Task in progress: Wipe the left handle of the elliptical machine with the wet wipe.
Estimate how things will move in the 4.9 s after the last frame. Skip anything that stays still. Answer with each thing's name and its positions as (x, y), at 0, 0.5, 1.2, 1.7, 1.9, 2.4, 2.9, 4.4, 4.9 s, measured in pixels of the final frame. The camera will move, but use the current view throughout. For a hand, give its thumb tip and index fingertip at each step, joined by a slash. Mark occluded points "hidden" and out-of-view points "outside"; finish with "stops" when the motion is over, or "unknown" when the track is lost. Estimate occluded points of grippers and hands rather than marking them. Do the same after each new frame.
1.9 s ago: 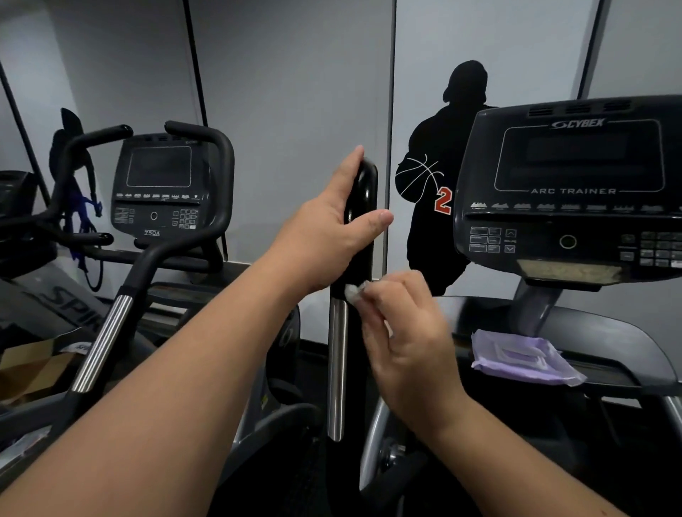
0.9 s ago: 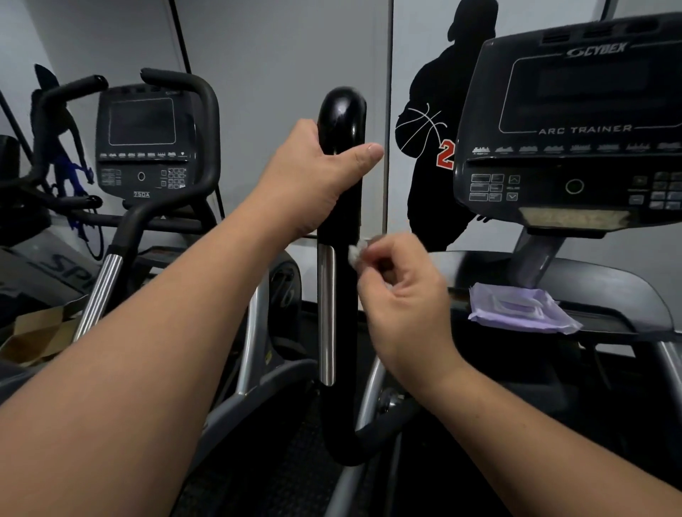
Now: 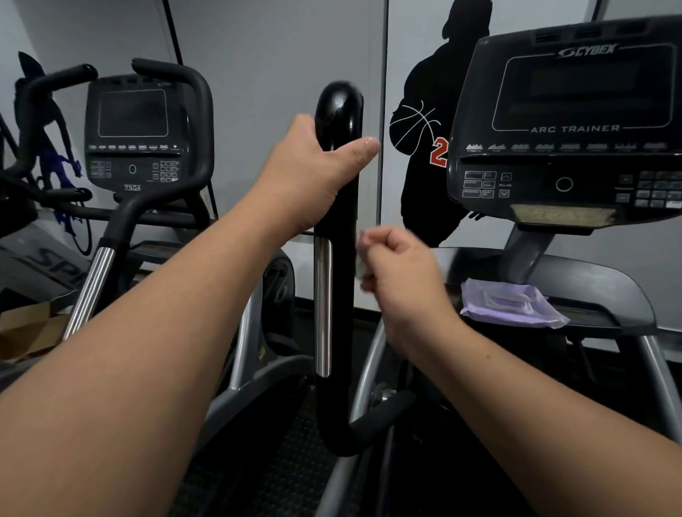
crumpled white wet wipe: (362, 259) (362, 242) hidden hidden hidden (307, 235) (347, 229) (325, 316) (322, 363)
left hand: (373, 134)/(339, 140) (374, 134)/(340, 139) (342, 124)/(334, 159) (320, 248)/(341, 232) (327, 243)/(334, 233) (312, 243)/(322, 226) (334, 225)/(328, 234) (318, 324)/(319, 332) (321, 361)/(321, 372)
right hand: (360, 249)/(352, 247) (357, 239)/(343, 227) (348, 277)/(331, 266) (358, 242)/(341, 233) (370, 162)/(362, 188) (335, 163)/(356, 158) (335, 164)/(354, 156) (319, 246)/(332, 233) (322, 249)/(335, 231)

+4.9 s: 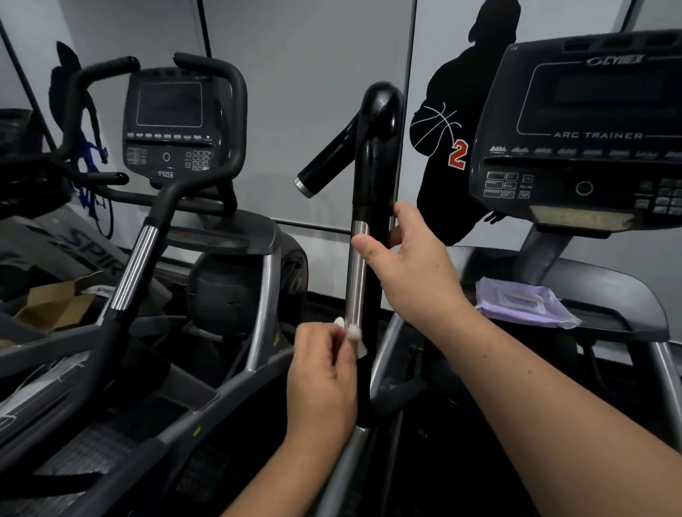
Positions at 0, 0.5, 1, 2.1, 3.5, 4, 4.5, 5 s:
crumpled white wet wipe: (352, 335) (357, 298) (340, 303) (383, 338) (374, 393) (373, 384) (375, 381) (379, 376)
left hand: (351, 333)/(351, 341) (349, 302)/(355, 308) (349, 309)/(358, 307) (349, 322)/(352, 317) (361, 327)/(361, 320) stops
right hand: (360, 230)/(371, 215) (360, 233)/(370, 218) (362, 235)/(371, 213) (378, 330)/(380, 326) (370, 382)/(358, 373) (375, 378)/(371, 374) (379, 374)/(374, 369) (378, 370)/(370, 362)

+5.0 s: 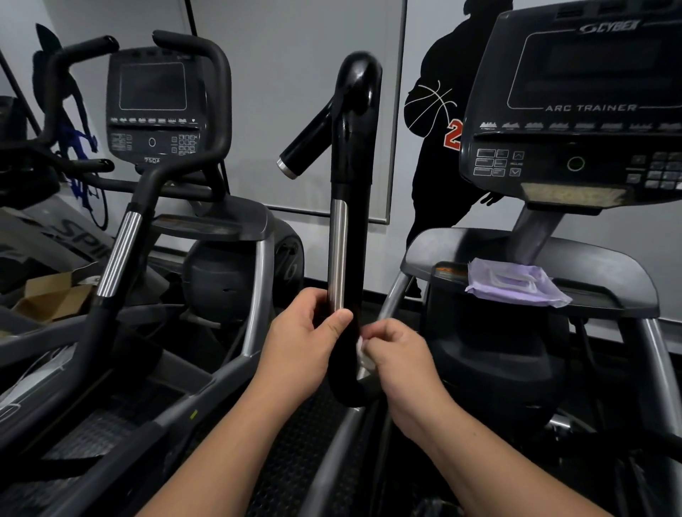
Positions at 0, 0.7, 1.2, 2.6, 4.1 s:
crumpled white wet wipe: (364, 356) (363, 374) (322, 349) (343, 355) (342, 371)
left hand: (345, 308)/(344, 302) (329, 320)/(350, 322) (324, 341)/(328, 334) (356, 347)/(330, 328) (330, 355)/(344, 368)
right hand: (363, 351)/(354, 342) (357, 363)/(350, 353) (367, 352)/(350, 340) (365, 368)/(354, 364) (357, 367)/(360, 373)

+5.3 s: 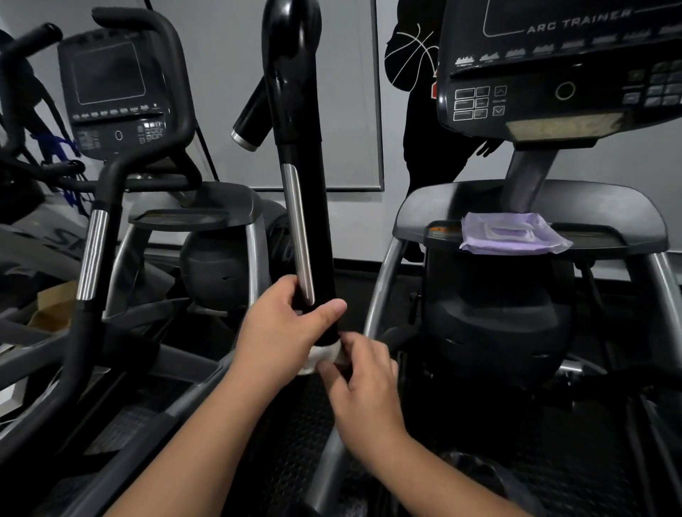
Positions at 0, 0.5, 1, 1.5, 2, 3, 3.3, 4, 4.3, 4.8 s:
crumpled white wet wipe: (323, 356) (321, 366) (332, 378) (345, 374) (350, 370) (350, 346) (350, 350) (364, 379) (369, 368) (367, 363)
right hand: (324, 362)/(335, 330) (330, 365)/(329, 326) (339, 384)/(320, 348) (354, 373)/(336, 350) (362, 371)/(337, 349) (365, 357)/(345, 349) (366, 361)/(344, 347) (366, 378)/(368, 372) (364, 373)/(362, 367) (362, 357)/(360, 362)

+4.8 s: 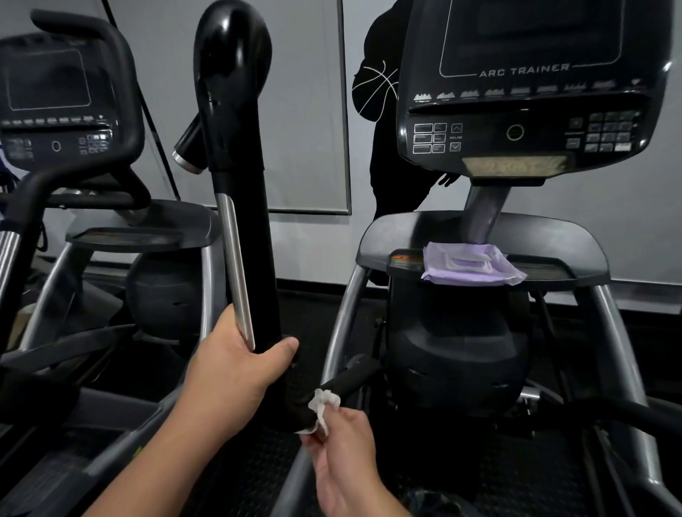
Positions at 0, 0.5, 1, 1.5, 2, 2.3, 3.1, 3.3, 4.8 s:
crumpled white wet wipe: (321, 408) (315, 394) (304, 394) (309, 391) (324, 381) (330, 379) (340, 372) (345, 367) (345, 368)
left hand: (293, 340)/(272, 328) (293, 338)/(266, 329) (293, 337)/(264, 330) (295, 340)/(268, 329) (311, 413)/(278, 379) (327, 424)/(324, 403) (338, 415)/(333, 380) (337, 415)/(331, 380) (321, 416)/(305, 403)
right hand: (315, 401)/(314, 406) (319, 394)/(311, 398) (319, 394)/(304, 397) (322, 387)/(309, 390) (333, 379)/(325, 386) (335, 378)/(328, 384) (347, 363)/(334, 373) (350, 366)/(342, 368) (355, 371)/(349, 368)

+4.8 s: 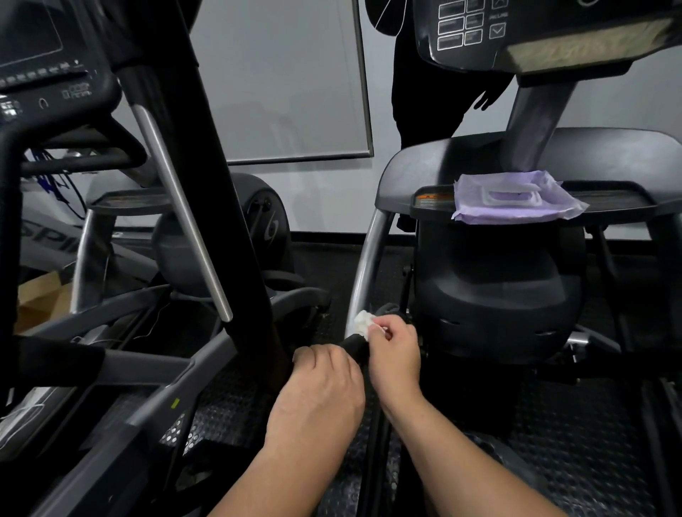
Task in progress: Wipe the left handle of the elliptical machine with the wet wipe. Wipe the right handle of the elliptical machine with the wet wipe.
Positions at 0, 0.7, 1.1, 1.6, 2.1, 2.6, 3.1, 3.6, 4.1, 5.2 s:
crumpled white wet wipe: (364, 324) (364, 322) (352, 335) (350, 337) (413, 350) (588, 386) hidden hidden hidden hidden
left hand: (334, 380)/(318, 365) (348, 381)/(339, 343) (346, 378)/(341, 346) (347, 378)/(336, 355) (329, 385)/(325, 342) (483, 435)/(458, 452) unknown
right hand: (376, 326)/(369, 324) (378, 318)/(361, 318) (366, 331)/(353, 330) (363, 336)/(350, 331) (331, 372)/(335, 380) (600, 379)/(601, 386) unknown

